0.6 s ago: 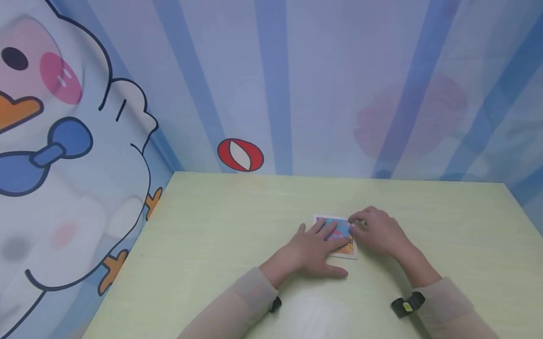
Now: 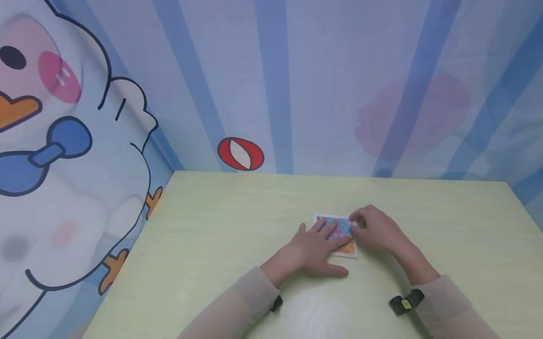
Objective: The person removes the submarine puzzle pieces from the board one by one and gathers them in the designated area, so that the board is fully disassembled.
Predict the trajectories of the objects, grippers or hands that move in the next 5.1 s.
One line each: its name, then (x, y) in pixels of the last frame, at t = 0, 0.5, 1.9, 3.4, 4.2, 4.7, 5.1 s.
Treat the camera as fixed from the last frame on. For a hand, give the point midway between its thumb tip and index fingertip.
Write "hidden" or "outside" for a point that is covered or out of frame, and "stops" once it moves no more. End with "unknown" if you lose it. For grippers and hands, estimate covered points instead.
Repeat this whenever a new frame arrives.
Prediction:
blue corner puzzle piece with pink spot: (345, 225) (345, 224) (404, 226) hidden (407, 226) stops
right hand: (344, 220) (343, 215) (397, 216) (374, 214) (337, 219) stops

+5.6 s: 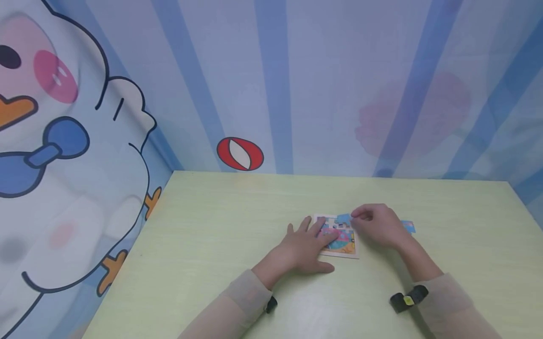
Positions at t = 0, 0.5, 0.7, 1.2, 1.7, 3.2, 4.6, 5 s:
plain blue edge puzzle piece: (344, 219) (369, 217) (378, 217) (388, 221) (386, 223) (387, 224) (387, 224) hidden
blue and purple corner puzzle piece: (322, 222) (322, 222) (322, 222) (322, 222) (322, 222) (322, 222) (325, 221) (343, 219)
right hand: (345, 215) (369, 213) (377, 213) (386, 217) (387, 219) (328, 221) (326, 220) (341, 219)

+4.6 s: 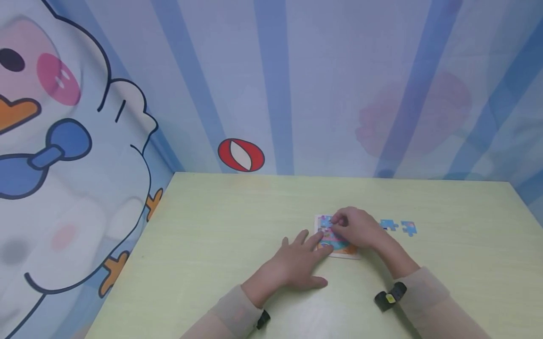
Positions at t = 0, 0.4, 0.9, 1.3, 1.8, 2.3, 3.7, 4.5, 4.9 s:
blue and purple corner puzzle piece: (326, 221) (344, 220) (366, 221) stops
pink and blue puzzle piece with yellow spot: (348, 237) (348, 237) (348, 237) (348, 237) (348, 237) (348, 237) (348, 236) (349, 233) (369, 232)
right hand: (327, 221) (342, 219) (362, 221) (365, 223) (366, 222) (357, 224) (345, 231) (349, 225) (367, 223)

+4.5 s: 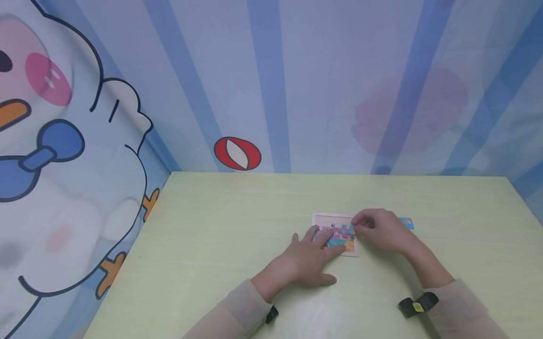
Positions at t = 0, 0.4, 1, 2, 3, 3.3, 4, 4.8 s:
pink and blue puzzle piece with yellow spot: (346, 231) (367, 229) (400, 238) (411, 242) stops
right hand: (346, 222) (365, 220) (394, 229) (404, 232) (371, 224) (355, 223) (328, 225) (329, 222)

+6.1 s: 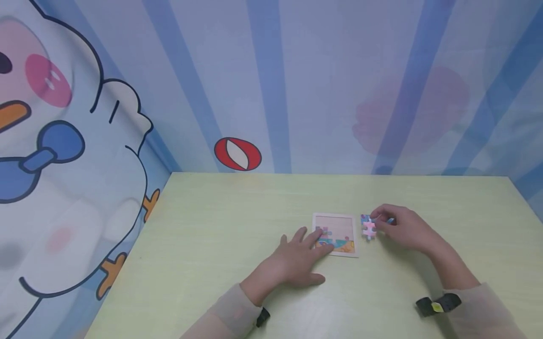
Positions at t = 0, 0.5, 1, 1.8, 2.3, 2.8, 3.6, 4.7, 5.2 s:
pink center puzzle piece: (369, 229) (386, 236) (390, 239) (390, 238) (390, 238) (390, 238) (390, 238) hidden hidden
pink and teal edge puzzle piece: (325, 233) (325, 233) (325, 233) (325, 233) (325, 233) (325, 233) (322, 231) (342, 229) (365, 234)
right hand: (364, 218) (378, 224) (382, 226) (372, 226) (350, 224) (327, 226) (323, 225) (343, 221) (363, 226)

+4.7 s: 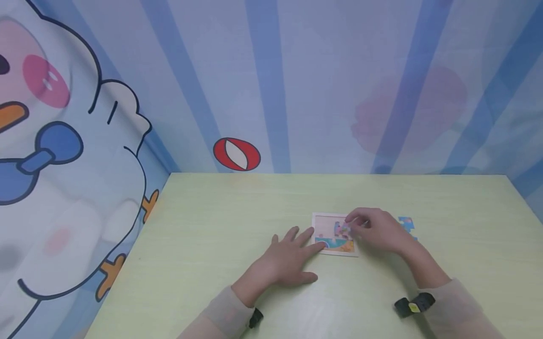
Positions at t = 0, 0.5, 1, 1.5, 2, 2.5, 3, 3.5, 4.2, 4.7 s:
pink and teal edge puzzle piece: (341, 229) (364, 233) (368, 236) (368, 236) hidden hidden hidden hidden hidden (368, 237)
orange corner puzzle piece: (347, 246) (347, 246) (347, 246) (347, 246) (347, 246) (347, 246) (344, 246) (348, 245) (362, 243) (401, 249)
right hand: (342, 221) (362, 225) (366, 229) (364, 226) (348, 230) (341, 237) (341, 236) (344, 233) (357, 229) (391, 234)

